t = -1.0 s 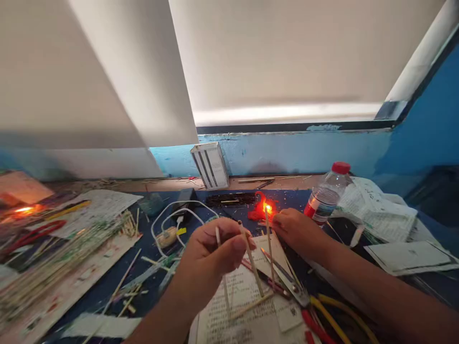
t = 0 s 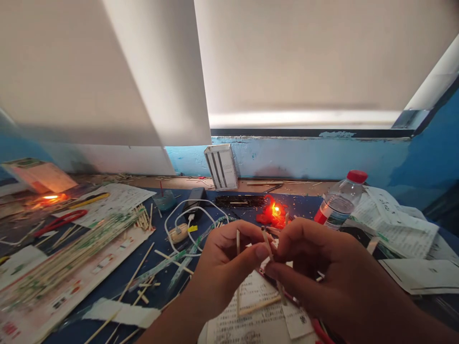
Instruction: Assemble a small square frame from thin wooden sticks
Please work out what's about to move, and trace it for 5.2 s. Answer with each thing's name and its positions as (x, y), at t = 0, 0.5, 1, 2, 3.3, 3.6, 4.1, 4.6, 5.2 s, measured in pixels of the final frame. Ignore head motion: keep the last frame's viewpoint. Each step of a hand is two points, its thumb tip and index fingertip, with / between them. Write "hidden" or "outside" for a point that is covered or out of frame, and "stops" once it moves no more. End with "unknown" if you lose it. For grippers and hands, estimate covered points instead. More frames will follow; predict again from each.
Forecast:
U-shaped wooden stick frame: (258, 287) (267, 291) (263, 294) (265, 290) (264, 279) (264, 279) (264, 280) (265, 279) (269, 284)
short wooden stick: (274, 263) (281, 225) (267, 243) (264, 248) (262, 240) (262, 241) (262, 243) (263, 243) (265, 248)
left hand: (270, 249)/(271, 247) (266, 264)/(278, 250) (247, 262)/(265, 257) (260, 258)/(260, 239) (245, 245)/(250, 242) (245, 250)/(249, 249) (245, 246)/(252, 245) (246, 247)/(251, 248) (247, 248)/(254, 249)
right hand: (268, 267)/(280, 265) (285, 230)/(284, 237) (284, 249)/(274, 253) (277, 255)/(268, 260) (291, 252)/(285, 243) (292, 252)/(286, 245) (291, 256)/(287, 254) (290, 256)/(279, 251) (297, 262)/(282, 245)

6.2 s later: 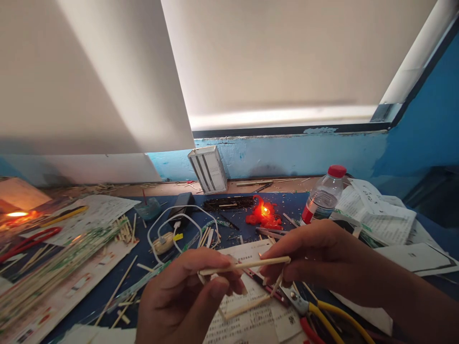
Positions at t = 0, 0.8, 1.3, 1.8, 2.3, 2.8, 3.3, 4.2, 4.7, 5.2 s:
U-shaped wooden stick frame: (247, 292) (245, 294) (246, 293) (269, 295) (267, 294) (272, 292) (253, 292) (248, 292) stops
short wooden stick: (245, 266) (247, 263) (247, 257) (274, 256) (272, 256) (270, 257) (250, 248) (248, 256) stops
left hand: (226, 270)/(232, 268) (220, 272)/(227, 252) (175, 256)/(186, 246) (263, 282)/(281, 263) (256, 274)/(280, 269) (261, 268)/(275, 262) (217, 278)/(230, 250) (214, 267)/(214, 261) (215, 265)/(217, 260) (215, 271)/(217, 262)
right hand: (287, 281)/(267, 261) (285, 273)/(268, 260) (283, 271)/(269, 255) (286, 278)/(270, 259) (282, 265)/(271, 263) (302, 252)/(281, 237) (293, 259)/(281, 250) (294, 257)/(284, 251) (292, 255)/(283, 250) (289, 255)/(282, 247)

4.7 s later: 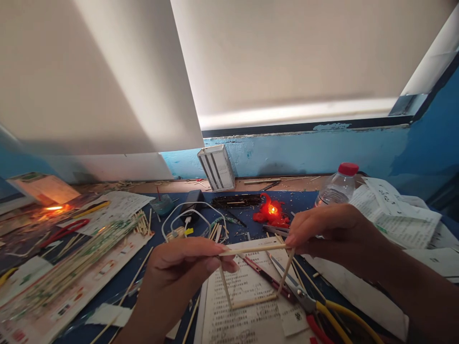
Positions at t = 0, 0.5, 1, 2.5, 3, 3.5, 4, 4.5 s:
short wooden stick: (254, 250) (255, 251) (252, 249) (249, 247) (246, 245) stops
left hand: (223, 257)/(225, 252) (223, 262)/(225, 254) (226, 257)/(227, 246) (227, 261)/(225, 244) (220, 251)/(224, 241) (218, 248)/(225, 244) (215, 259)/(219, 240) (206, 258)/(219, 244)
right hand: (299, 252)/(289, 247) (295, 252)/(289, 243) (294, 249)/(288, 241) (287, 244)/(280, 235) (286, 246)/(278, 235) (284, 246)/(275, 236) stops

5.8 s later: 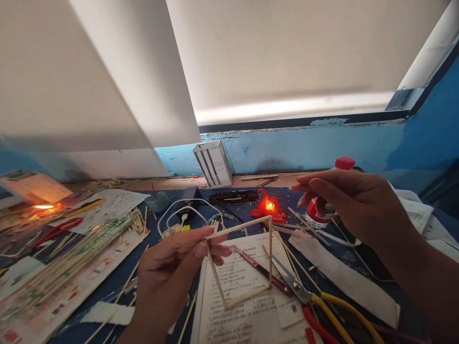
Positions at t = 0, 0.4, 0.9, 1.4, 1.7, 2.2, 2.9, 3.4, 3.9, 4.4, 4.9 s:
U-shaped wooden stick frame: (243, 269) (238, 265) (237, 268) (238, 285) (243, 302) (243, 315) (248, 318) (245, 310) (245, 308) (244, 314) (250, 315)
short wooden stick: (238, 227) (223, 211) (220, 213) (226, 226) (230, 239) (235, 244) (231, 251) (231, 250) (230, 250) (234, 257) (239, 258)
slim red craft knife: (261, 269) (261, 269) (261, 269) (261, 269) (252, 264) (269, 263) (291, 302) stops
left hand: (210, 241)/(210, 231) (208, 219)/(210, 213) (212, 215)/(213, 216) (221, 228)/(220, 222) (227, 232)/(218, 253) (230, 244)/(227, 257) (214, 261)/(214, 261) (211, 262)/(215, 265) (213, 261)/(216, 269) (224, 266)/(212, 270) (233, 267)/(222, 275)
right hand: (307, 183)/(297, 185) (288, 200)/(286, 206) (269, 239)/(264, 241) (262, 272)/(249, 263) (269, 275)/(267, 272) (271, 268)/(282, 278) (253, 252)/(243, 246) (254, 255)/(243, 247) (253, 256)/(243, 249) (252, 258)/(245, 253) (255, 251)/(252, 257)

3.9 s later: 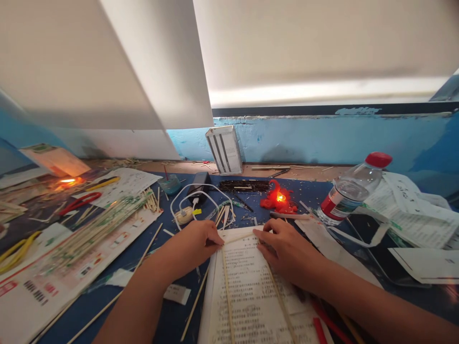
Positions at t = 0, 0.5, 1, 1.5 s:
U-shaped wooden stick frame: (252, 291) (251, 297) (257, 298) (259, 298)
short wooden stick: (240, 237) (242, 243) (248, 245) (248, 246)
left hand: (223, 245)/(225, 253) (233, 251)/(221, 253) (243, 254)/(231, 259) (243, 238)/(239, 256)
right hand: (262, 245)/(252, 237) (261, 247)/(254, 242) (264, 241)/(261, 246) (263, 241)/(258, 246)

